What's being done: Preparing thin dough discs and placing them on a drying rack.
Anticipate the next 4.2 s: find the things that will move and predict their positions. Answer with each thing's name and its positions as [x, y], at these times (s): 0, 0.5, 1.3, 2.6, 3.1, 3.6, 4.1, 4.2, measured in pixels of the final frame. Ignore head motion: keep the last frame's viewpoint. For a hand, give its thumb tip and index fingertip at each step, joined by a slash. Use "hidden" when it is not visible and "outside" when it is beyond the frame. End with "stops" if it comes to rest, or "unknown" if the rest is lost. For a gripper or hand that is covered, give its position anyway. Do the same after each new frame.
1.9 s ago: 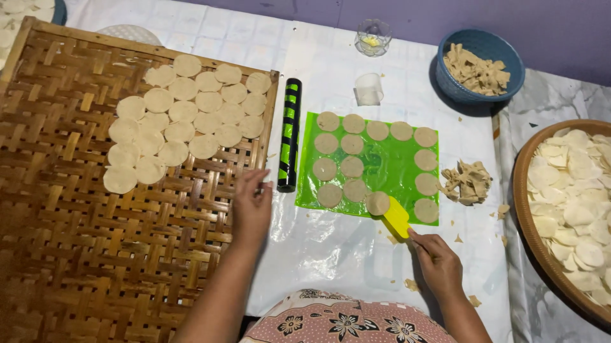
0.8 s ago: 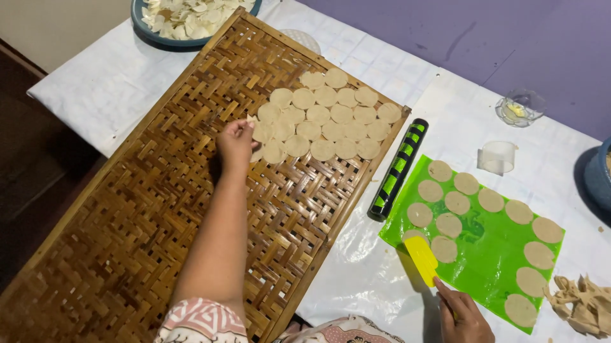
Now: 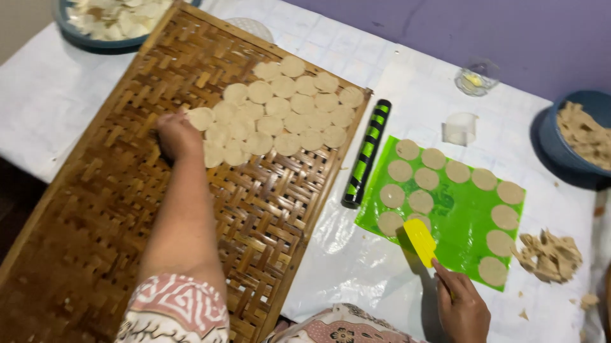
yellow spatula: [421, 242] [448, 252] [411, 240] [400, 230] [439, 226] [423, 225] [396, 243] [389, 246]
thin dough disc: [419, 223] [419, 223] [392, 222] [208, 89] [208, 95] stops
thin dough disc: [420, 201] [420, 201] [420, 201] [420, 201] [420, 201] [417, 206] [381, 220] [375, 224]
left hand: [180, 113]/[179, 117] [187, 116]/[166, 114] [374, 214]/[378, 226] [198, 84]/[199, 80] [222, 97]/[204, 78] [330, 168]/[327, 146] [373, 209]/[377, 218] [372, 219]/[373, 217]
right hand: [439, 283]/[436, 265] [469, 290]/[463, 273] [432, 280]/[426, 259] [422, 271]/[416, 252] [452, 260]/[450, 245] [437, 252]/[435, 241] [422, 279]/[412, 259] [418, 280]/[407, 260]

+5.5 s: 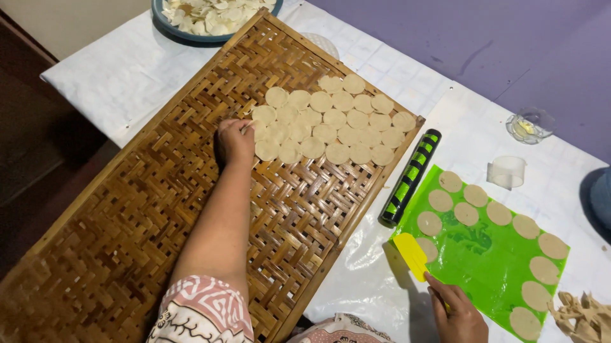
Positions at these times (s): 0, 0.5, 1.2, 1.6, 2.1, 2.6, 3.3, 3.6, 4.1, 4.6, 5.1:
yellow spatula: [412, 255] [467, 247] [458, 225] [394, 228] [389, 229] [407, 242] [458, 227] [446, 216] [404, 217] [396, 216] [402, 223]
thin dough disc: [466, 213] [466, 213] [452, 203] [379, 209] [266, 113] [254, 93] stops
thin dough disc: [440, 200] [440, 200] [440, 200] [440, 200] [440, 200] [440, 200] [440, 200] [440, 200] [387, 196] [281, 145] [243, 112]
left hand: [251, 129]/[250, 127] [236, 116]/[227, 112] [355, 188]/[358, 173] [369, 204]/[372, 201] [254, 113]/[256, 115] [243, 89]/[245, 89] [275, 119]/[272, 110] [321, 154]/[318, 141] [363, 185]/[371, 198] [284, 149]/[286, 146] [231, 107]/[232, 108]
right hand: [433, 296]/[428, 276] [477, 279]/[478, 268] [464, 258]/[465, 240] [412, 259]/[406, 241] [410, 265]/[404, 247] [424, 279]/[423, 266] [469, 263]/[469, 246] [458, 248]/[450, 235] [422, 255]/[417, 235] [416, 252]/[412, 235] [421, 262]/[417, 244]

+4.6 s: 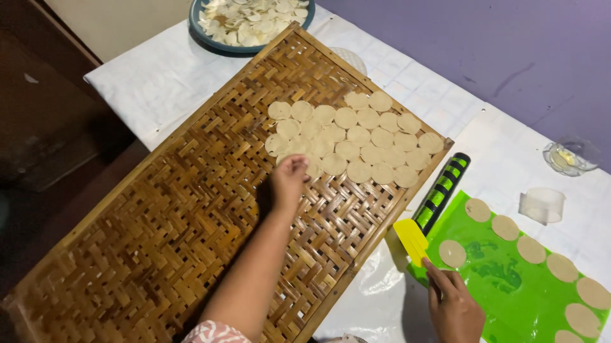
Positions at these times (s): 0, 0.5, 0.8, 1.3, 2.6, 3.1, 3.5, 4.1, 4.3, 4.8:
yellow spatula: [412, 241] [418, 249] [437, 253] [468, 233] [399, 241] [417, 248] [491, 264] [496, 236] [451, 237] [389, 231]
thin dough disc: [300, 162] [264, 126] [259, 124] stops
thin dough disc: [477, 210] [477, 210] [477, 210] [477, 210] [272, 151] [247, 139] stops
thin dough disc: [505, 228] [505, 228] [505, 228] [505, 228] [505, 228] [505, 228] [505, 228] [498, 217] [449, 213] [349, 191]
left hand: [303, 166]/[304, 163] [253, 121]/[254, 122] [249, 122]/[248, 131] [319, 167]/[312, 147] [263, 154]/[265, 156] [235, 137]/[238, 134] [278, 155]/[266, 141] [370, 207]/[368, 187] [382, 209]/[390, 212] [338, 192]/[341, 190]
right hand: [432, 282]/[428, 263] [436, 291]/[432, 272] [451, 297]/[450, 277] [480, 265]/[474, 255] [420, 280]/[416, 262] [436, 290]/[431, 270] [500, 302]/[501, 286] [499, 270]/[499, 251] [462, 280]/[461, 256] [410, 270]/[405, 251]

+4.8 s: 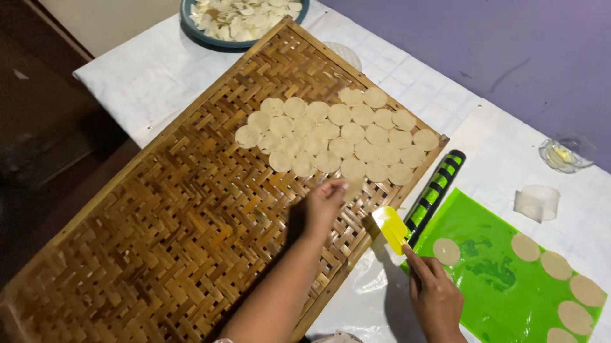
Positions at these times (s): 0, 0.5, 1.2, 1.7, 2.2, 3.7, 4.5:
yellow spatula: [391, 229] [407, 241] [471, 260] [517, 264] [421, 247] [414, 245] [448, 298]
thin dough disc: [351, 188] [245, 117] [238, 115] stops
thin dough disc: [525, 247] [525, 247] [525, 247] [517, 240] [410, 223] [252, 99] [252, 99]
left hand: [340, 189]/[344, 186] [234, 114]/[236, 113] [270, 129]/[251, 114] [385, 223]/[383, 201] [394, 212]/[399, 224] [233, 93]/[222, 73] [372, 237]/[374, 219]
right hand: [412, 268]/[407, 249] [427, 280]/[423, 262] [479, 304]/[479, 286] [519, 296]/[516, 282] [436, 286]/[433, 263] [429, 287]/[426, 265] [464, 335]/[461, 319]

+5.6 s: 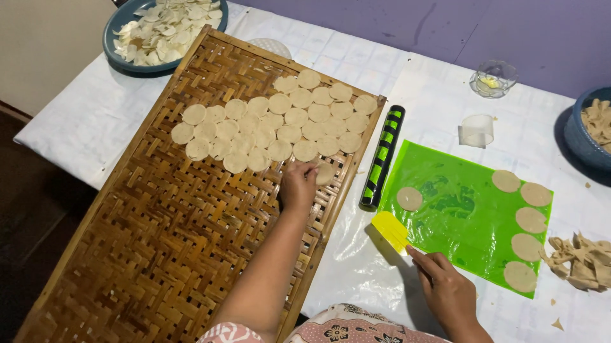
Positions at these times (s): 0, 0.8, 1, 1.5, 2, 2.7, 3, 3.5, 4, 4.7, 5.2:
yellow spatula: [391, 231] [421, 220] [420, 213] [393, 221] [388, 222] [425, 216] [495, 222] [504, 199] [389, 224] [375, 213] [373, 208]
thin dough disc: [323, 173] [314, 163] stops
thin dough disc: [410, 198] [405, 199] [404, 199] [373, 208] [312, 183] [289, 162] stops
thin dough disc: [506, 180] [506, 180] [506, 180] [506, 180] [506, 180] [506, 180] [506, 180] [502, 181] [374, 207] [361, 196] [354, 187]
left hand: [314, 173]/[315, 169] [307, 159]/[295, 151] [335, 177]/[330, 169] [363, 207]/[364, 203] [310, 186]/[307, 178] [276, 168]/[267, 150] [294, 178]/[279, 162] [392, 224]/[392, 203] [362, 193]/[366, 194] [351, 186]/[351, 191] [343, 176]/[347, 174]
right hand: [420, 270]/[410, 250] [440, 249]/[430, 239] [437, 241]/[428, 230] [414, 254]/[406, 236] [412, 257]/[407, 240] [445, 253]/[441, 237] [504, 257]/[501, 242] [512, 221]/[506, 212] [414, 250]/[402, 233] [396, 239]/[387, 221] [395, 239]/[388, 222]

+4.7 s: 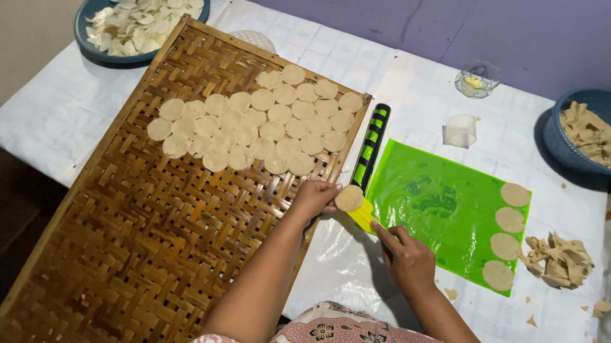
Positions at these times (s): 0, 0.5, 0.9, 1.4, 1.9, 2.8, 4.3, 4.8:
yellow spatula: [363, 215] [361, 210] [360, 207] [373, 216] [378, 218] [514, 226] [342, 212] [354, 224]
thin dough disc: [349, 198] [343, 188] [341, 190] [321, 158] [329, 158] [319, 163] stops
thin dough disc: [515, 194] [515, 194] [515, 194] [515, 194] [515, 194] [515, 194] [247, 126] [224, 87]
left hand: [339, 188]/[339, 193] [331, 178]/[335, 176] [336, 189]/[337, 180] [314, 154]/[318, 148] [322, 154]/[325, 148] [303, 155]/[309, 140] [236, 126]/[233, 119] [214, 79]/[219, 79]
right hand: [384, 242]/[375, 224] [382, 242]/[376, 224] [383, 241]/[375, 224] [396, 250]/[388, 232] [401, 253]/[394, 234] [520, 253]/[519, 245] [371, 243]/[359, 225] [384, 252]/[373, 238]

